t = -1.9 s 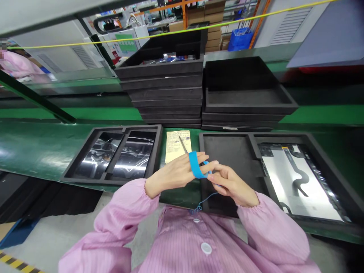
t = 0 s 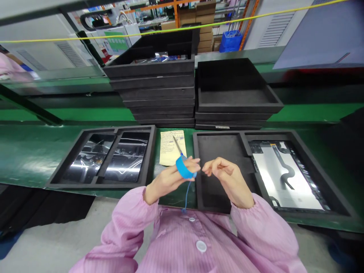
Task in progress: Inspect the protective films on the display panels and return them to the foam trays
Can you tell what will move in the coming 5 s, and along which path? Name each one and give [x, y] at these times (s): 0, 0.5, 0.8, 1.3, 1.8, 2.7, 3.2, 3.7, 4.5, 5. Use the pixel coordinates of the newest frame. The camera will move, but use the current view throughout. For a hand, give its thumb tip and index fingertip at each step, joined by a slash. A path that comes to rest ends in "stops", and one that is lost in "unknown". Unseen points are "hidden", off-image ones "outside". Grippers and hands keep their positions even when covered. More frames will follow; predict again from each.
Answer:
blue anti-static wrist strap: [185, 168] [184, 177] [182, 184] [178, 190] [183, 181] [183, 178] [185, 175] [190, 172] [192, 164] [195, 160]
left hand: [194, 179]/[205, 169] [191, 187]/[204, 183] [188, 191]/[202, 183] [187, 202]/[197, 189] [189, 195]/[198, 186] [181, 178]/[185, 180] [187, 174]/[187, 174] [192, 167]/[194, 169] [198, 172]/[200, 170] [203, 169]/[204, 167]
right hand: [208, 169]/[212, 174] [195, 175]/[197, 177] [194, 184]/[196, 182] [194, 187]/[199, 185] [197, 181]/[200, 180] [192, 190]/[193, 181] [204, 188]/[197, 188] [207, 186]/[203, 183] [207, 174]/[201, 172] [206, 173]/[205, 175]

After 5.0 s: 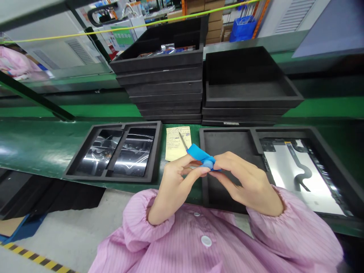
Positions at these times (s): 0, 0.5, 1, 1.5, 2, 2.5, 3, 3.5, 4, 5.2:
blue anti-static wrist strap: [202, 158] [207, 150] [204, 155] [209, 166] [213, 164] [208, 158] [205, 162] [202, 163] [208, 176] [197, 178]
left hand: [210, 168]/[212, 166] [206, 167]/[215, 164] [204, 167]/[206, 159] [204, 159]/[202, 158] [212, 173]/[199, 161] [209, 164]/[192, 160] [212, 171]/[195, 165] [208, 174]/[210, 162] [211, 186]/[217, 169] unknown
right hand: [214, 171]/[212, 173] [214, 165]/[214, 170] [212, 168]/[213, 168] [217, 178]/[217, 174] [218, 172]/[218, 178] [221, 169]/[225, 184] [221, 171]/[223, 185] [216, 175]/[216, 187] [227, 182]/[241, 198] [227, 165]/[221, 167]

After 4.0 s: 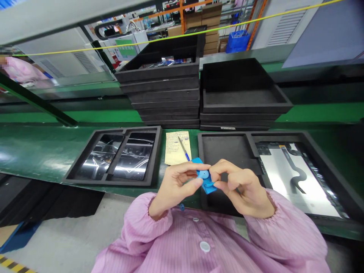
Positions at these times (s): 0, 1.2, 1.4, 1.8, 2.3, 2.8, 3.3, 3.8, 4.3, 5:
blue anti-static wrist strap: [204, 175] [193, 177] [193, 175] [192, 188] [190, 171] [181, 186] [175, 185] [172, 186] [176, 174] [172, 171]
right hand: [221, 181]/[233, 194] [220, 165]/[216, 167] [208, 174]/[210, 183] [201, 186]/[207, 190] [200, 181]/[204, 185] [194, 177]/[197, 183] [192, 177]/[194, 185] [184, 181]/[182, 177] [189, 177]/[180, 170] [182, 174]/[177, 167]

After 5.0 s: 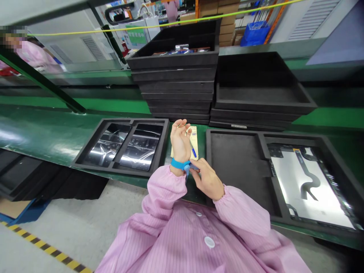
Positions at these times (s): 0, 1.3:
left hand: [184, 127]/[180, 122] [186, 131]/[189, 131]
right hand: [191, 169]/[187, 161] [190, 172]/[192, 174]

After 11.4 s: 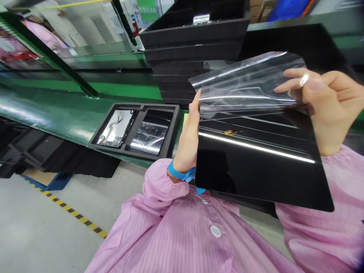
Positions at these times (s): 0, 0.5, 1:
display panel with protective film: [259, 155] [235, 150] [224, 164]
left hand: [190, 101]/[201, 86] [206, 152]/[187, 119] [193, 162]/[173, 137]
right hand: [305, 83]/[305, 104] [310, 88]/[307, 88] [217, 201]/[228, 206]

